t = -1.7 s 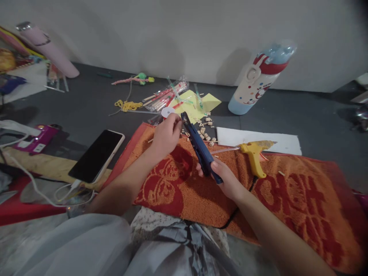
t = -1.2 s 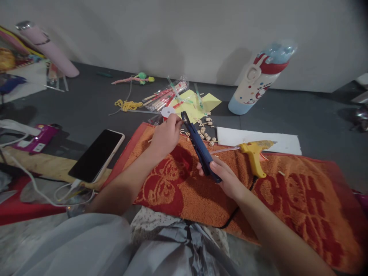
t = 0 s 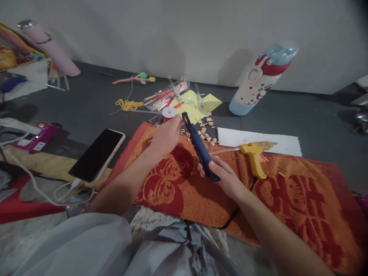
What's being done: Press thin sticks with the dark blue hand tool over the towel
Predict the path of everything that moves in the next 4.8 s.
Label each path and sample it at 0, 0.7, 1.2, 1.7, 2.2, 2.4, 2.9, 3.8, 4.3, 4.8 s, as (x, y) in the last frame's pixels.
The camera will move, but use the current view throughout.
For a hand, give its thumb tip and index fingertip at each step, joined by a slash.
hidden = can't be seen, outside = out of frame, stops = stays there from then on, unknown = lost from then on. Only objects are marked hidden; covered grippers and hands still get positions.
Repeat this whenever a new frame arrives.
left hand: (182, 124)/(182, 125) (182, 124)/(181, 126) (182, 124)/(181, 125) (181, 124)/(181, 125) (182, 124)/(182, 124) (181, 125)/(181, 125) (183, 122)/(181, 126) (213, 150)/(201, 142) (214, 148)/(202, 141) (186, 117)/(183, 123)
right hand: (208, 162)/(201, 166) (209, 163)/(200, 166) (206, 164)/(197, 159) (208, 163)/(199, 164) (206, 164)/(197, 159) (205, 163)/(197, 161) (206, 161)/(199, 161) (204, 158)/(196, 154) (205, 157)/(198, 158) (210, 160)/(203, 165)

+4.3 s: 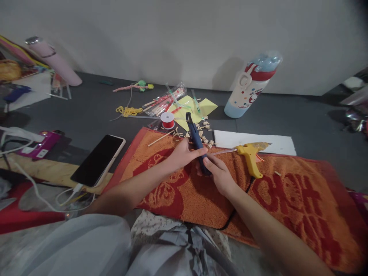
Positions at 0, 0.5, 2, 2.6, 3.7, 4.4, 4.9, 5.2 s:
left hand: (211, 150)/(199, 144) (184, 121)/(181, 127) (179, 126)/(178, 131) (179, 123)/(177, 135) (180, 126)/(176, 136) (199, 137)/(194, 146) (212, 155)/(200, 144) (212, 154)/(199, 146)
right hand: (202, 158)/(196, 160) (207, 161)/(201, 167) (207, 162)/(199, 170) (206, 163)/(196, 161) (203, 163)/(196, 160) (206, 159)/(199, 160) (202, 160)/(195, 153) (201, 160)/(196, 159)

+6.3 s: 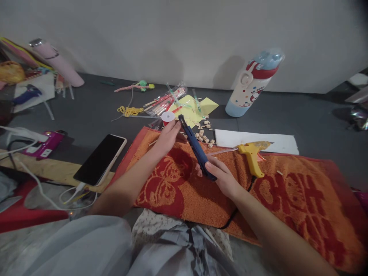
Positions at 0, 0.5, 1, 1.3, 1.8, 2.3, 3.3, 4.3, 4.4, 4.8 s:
left hand: (183, 121)/(183, 127) (181, 123)/(183, 127) (182, 121)/(182, 128) (179, 123)/(179, 123) (180, 127)/(181, 127) (179, 126)/(179, 128) (178, 126)/(178, 128) (211, 146)/(203, 148) (214, 152)/(203, 149) (210, 151)/(200, 148)
right hand: (205, 163)/(198, 165) (203, 163)/(198, 167) (206, 163)/(200, 171) (207, 162)/(201, 170) (208, 163)/(199, 171) (209, 162)/(198, 169) (203, 164)/(195, 160) (205, 159)/(198, 161) (204, 159)/(196, 159) (200, 158)/(193, 154)

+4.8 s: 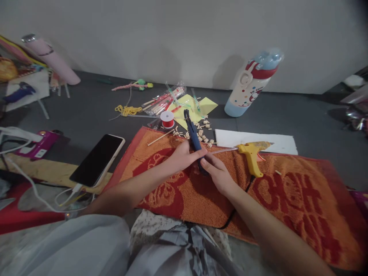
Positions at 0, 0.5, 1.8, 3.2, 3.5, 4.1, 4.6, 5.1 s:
dark blue hand tool: (195, 143) (196, 143) (196, 149) (195, 150) (195, 150) (198, 148) (196, 148) (195, 148)
left hand: (209, 151)/(199, 149) (213, 150)/(201, 149) (180, 121)/(181, 124) (178, 125)/(179, 126) (176, 122)/(177, 127) (178, 127)/(178, 129) stops
right hand: (199, 159)/(192, 154) (200, 158)/(195, 160) (206, 163)/(196, 170) (203, 166)/(192, 162) (205, 168)/(192, 164) (208, 164)/(196, 168) (205, 165)/(194, 161) (203, 165)/(193, 160)

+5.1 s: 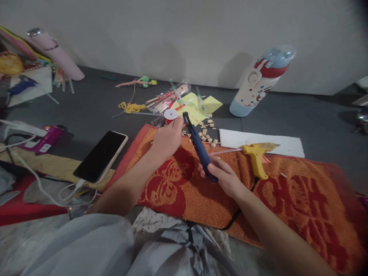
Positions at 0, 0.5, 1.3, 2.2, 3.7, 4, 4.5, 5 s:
dark blue hand tool: (200, 147) (200, 146) (205, 139) (202, 140) (200, 148) stops
left hand: (183, 125)/(181, 128) (184, 125)/(182, 127) (219, 153)/(207, 146) (217, 151)/(204, 147) (189, 121)/(187, 127) (189, 119)/(188, 128) (187, 121)/(187, 128) (188, 125)/(184, 130)
right hand: (208, 164)/(197, 159) (208, 164)/(199, 160) (209, 159)/(198, 152) (207, 158)/(199, 157) (211, 163)/(200, 171) stops

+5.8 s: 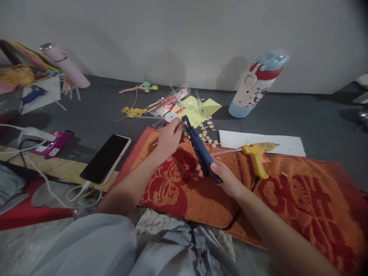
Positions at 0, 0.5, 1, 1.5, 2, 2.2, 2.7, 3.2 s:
dark blue hand tool: (201, 150) (199, 149) (199, 148) (199, 148) (203, 141) (202, 140) stops
left hand: (182, 125)/(182, 133) (182, 128)/(182, 133) (181, 129)/(182, 131) (181, 128)/(183, 131) (219, 153)/(206, 148) (218, 152)/(205, 149) stops
right hand: (211, 164)/(199, 170) (208, 164)/(199, 168) (207, 164)/(200, 167) (206, 163)/(199, 162) (208, 158)/(199, 156) (206, 159)/(197, 152) (206, 159)/(197, 157) (205, 159)/(196, 156)

